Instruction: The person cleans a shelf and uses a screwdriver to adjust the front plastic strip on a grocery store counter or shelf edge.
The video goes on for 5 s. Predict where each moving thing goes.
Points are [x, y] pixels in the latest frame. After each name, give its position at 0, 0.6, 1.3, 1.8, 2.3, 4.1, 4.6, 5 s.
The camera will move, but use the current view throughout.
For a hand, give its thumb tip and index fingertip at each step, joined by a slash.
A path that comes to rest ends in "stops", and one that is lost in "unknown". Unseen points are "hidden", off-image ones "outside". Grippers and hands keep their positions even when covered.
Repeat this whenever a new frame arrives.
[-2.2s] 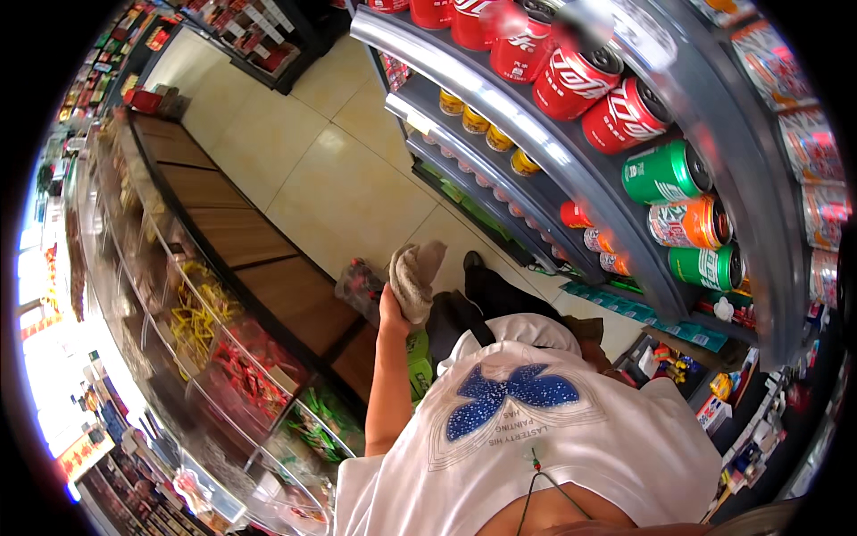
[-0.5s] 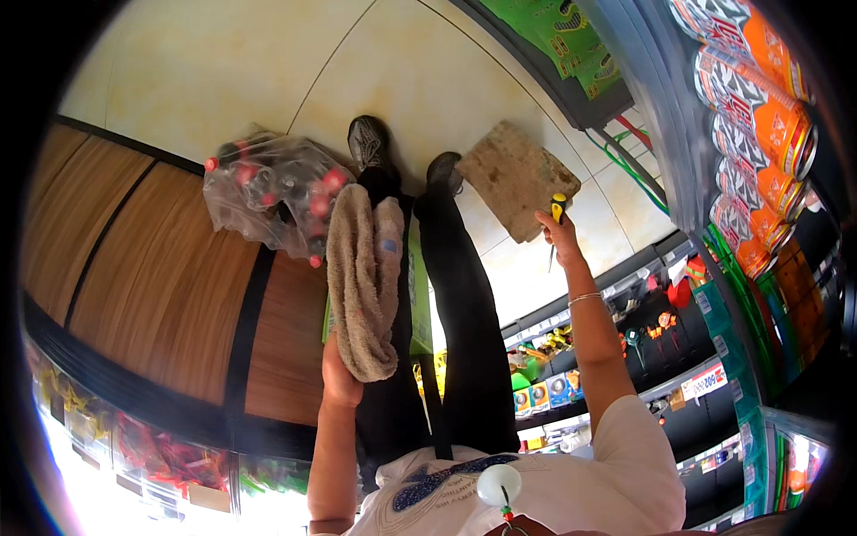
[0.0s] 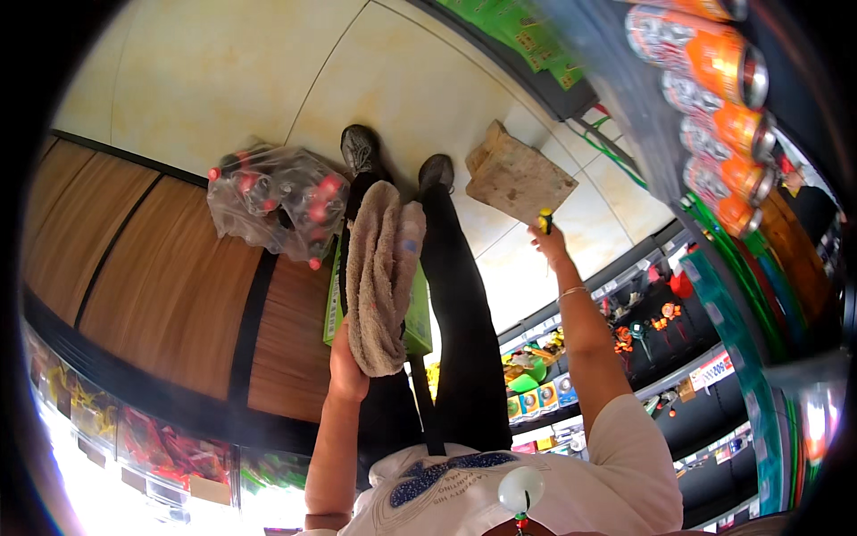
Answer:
beige cleaning cloth: [383, 277] [336, 444] hidden hidden hidden hidden hidden hidden
yellow and green screwdriver: [545, 222] [572, 316] outside hidden hidden hidden hidden hidden
brown cardboard piece: [518, 176] [532, 215] stops
left hand: [348, 315]/[369, 300] [284, 460]/[312, 412] unknown
right hand: [529, 227]/[531, 225] [553, 324]/[558, 316] unknown

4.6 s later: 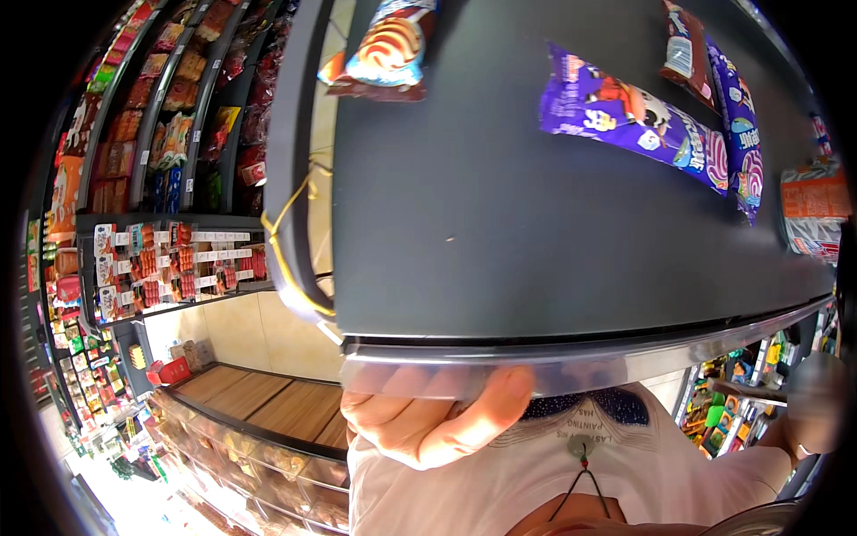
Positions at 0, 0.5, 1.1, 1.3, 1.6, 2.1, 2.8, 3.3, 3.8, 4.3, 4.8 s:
beige cleaning cloth: hidden [374, 347] [491, 375] [476, 360] [519, 402] [633, 412] [619, 369] [597, 371] [617, 383] [764, 375] [794, 337]
yellow and green screwdriver: hidden hidden [690, 409] [781, 400] hidden hidden hidden hidden hidden hidden hidden
left hand: [506, 363]/[513, 360] [502, 352]/[537, 355] [497, 344]/[540, 343] [509, 345]/[519, 329] [498, 361]/[494, 345] [610, 367]/[645, 324] [565, 350]/[554, 309] [534, 360]/[510, 327] [564, 350]/[573, 316] [748, 373]/[783, 344] [778, 324]/[806, 299]

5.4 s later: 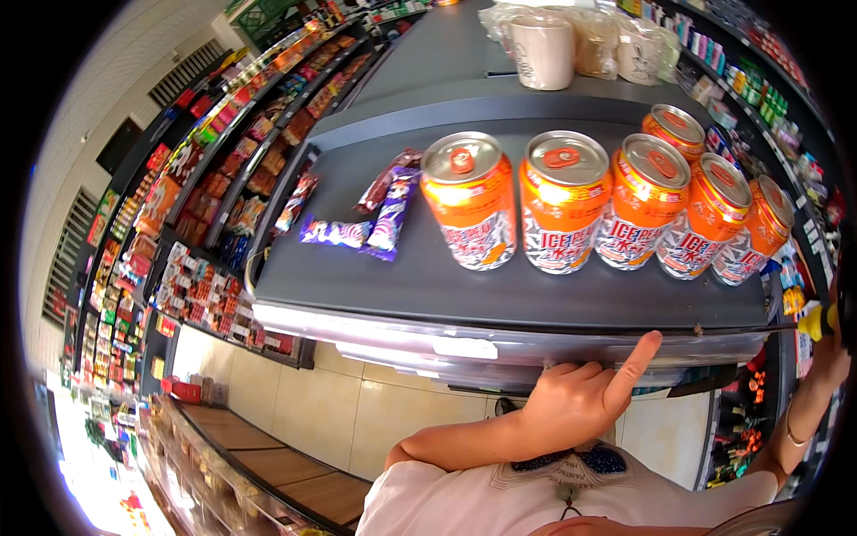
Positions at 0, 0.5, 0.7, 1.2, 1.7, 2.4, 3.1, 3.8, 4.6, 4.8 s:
yellow and green screwdriver: [817, 322] [790, 339] [761, 326] [799, 305] [777, 308] [822, 263] [815, 231] [779, 301] [797, 314] [815, 329]
left hand: [612, 377]/[647, 329] [614, 388]/[647, 321] [615, 392]/[644, 326] [587, 368]/[624, 323] [610, 363]/[639, 332] [597, 374]/[636, 332] [596, 373]/[633, 331] [594, 370]/[633, 329] [613, 370]/[638, 342] [594, 372]/[635, 343]

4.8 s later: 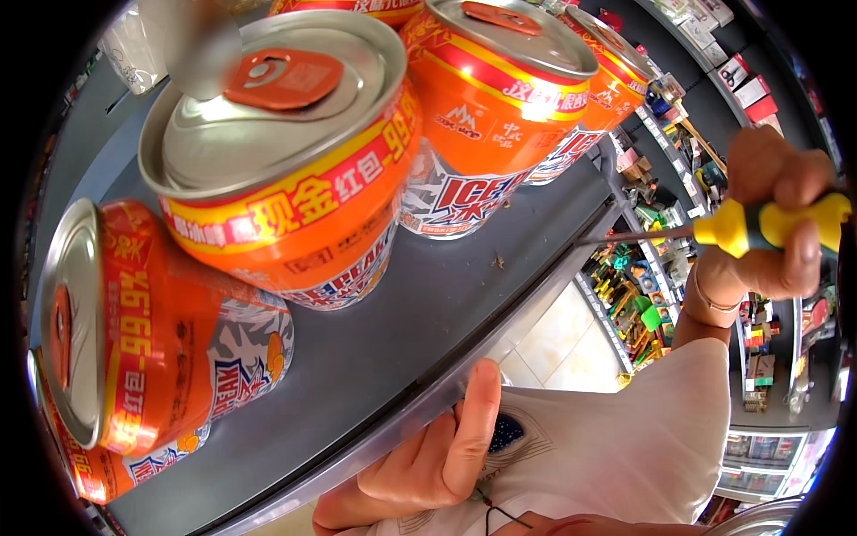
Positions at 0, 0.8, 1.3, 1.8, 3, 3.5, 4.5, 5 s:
yellow and green screwdriver: [737, 228] [727, 281] [658, 331] [770, 223] [727, 234] [737, 210] [721, 177] [700, 159]
left hand: [436, 405]/[465, 362] [454, 401]/[486, 369] [445, 419]/[470, 380] [433, 430]/[459, 387] [450, 441]/[459, 410] [459, 440]/[470, 407] [449, 444]/[450, 413] [448, 445]/[449, 413]
right hand: [795, 232]/[779, 182] [825, 265]/[769, 224] [752, 304]/[722, 275] [812, 210]/[802, 202] [771, 214]/[758, 203] [773, 187]/[754, 178] [755, 137]/[738, 122] [711, 93]/[727, 113]

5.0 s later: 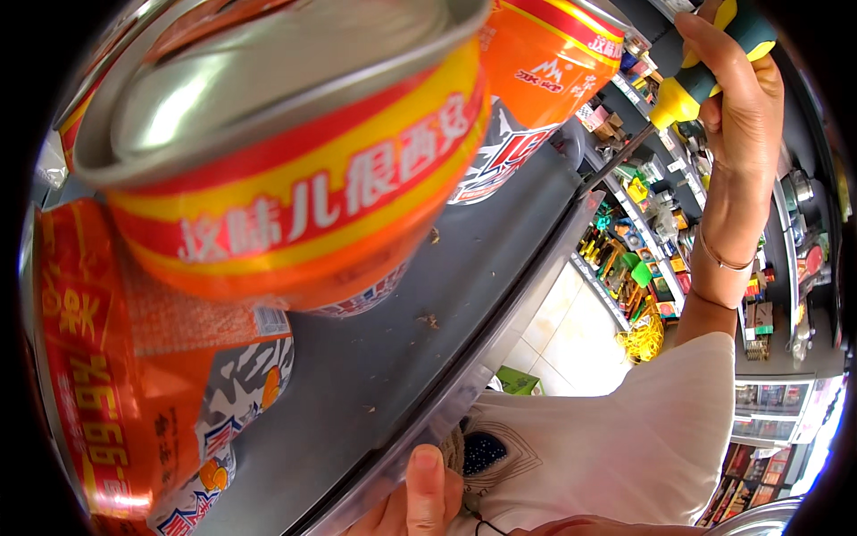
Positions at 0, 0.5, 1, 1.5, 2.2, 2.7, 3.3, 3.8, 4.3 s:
yellow and green screwdriver: [680, 98] [711, 205] [698, 164] [721, 204] [704, 157] [692, 157] [635, 168] [672, 175] [610, 208]
left hand: [423, 454]/[407, 429] [420, 451]/[398, 426] [423, 451]/[392, 433] [422, 446]/[385, 427] [424, 447]/[399, 423] [423, 449]/[396, 430] [427, 442]/[404, 420] [430, 443]/[411, 421] [424, 439]/[398, 414]
right hand: [683, 20]/[705, 42] [760, 178]/[745, 184] [737, 149]/[709, 150] [768, 206]/[760, 191] [743, 126]/[729, 126] [729, 117]/[716, 131] [672, 103]/[647, 118] [727, 122]/[702, 139] [672, 138]/[613, 144]

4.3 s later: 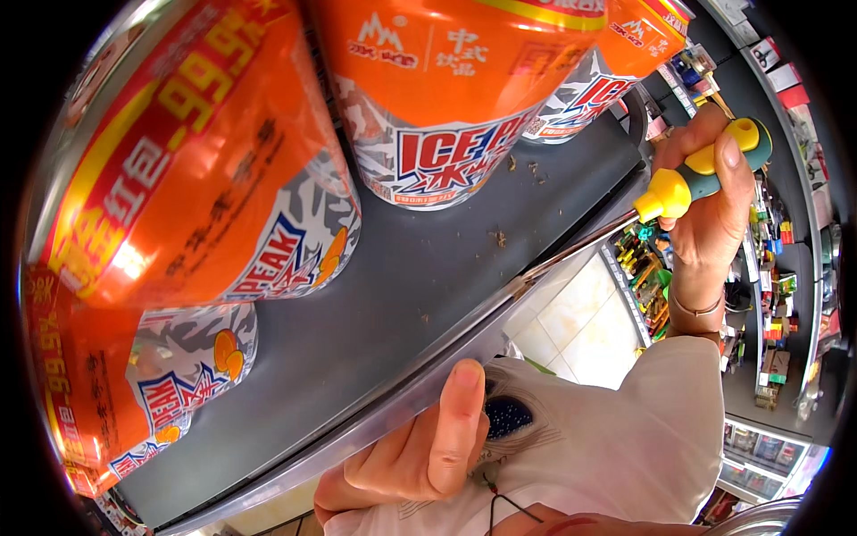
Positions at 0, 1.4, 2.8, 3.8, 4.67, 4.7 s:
yellow and green screwdriver: [669, 193] [708, 216] [712, 214] [534, 366] [286, 513] [280, 515]
left hand: [451, 392]/[440, 352] [381, 440]/[378, 413] [384, 439]/[374, 418] [400, 434]/[373, 412] [257, 511]/[232, 519] [256, 515]/[233, 521]
right hand: [732, 139]/[678, 135] [778, 193]/[735, 158] [776, 189]/[721, 150] [601, 391]/[579, 386] outside outside

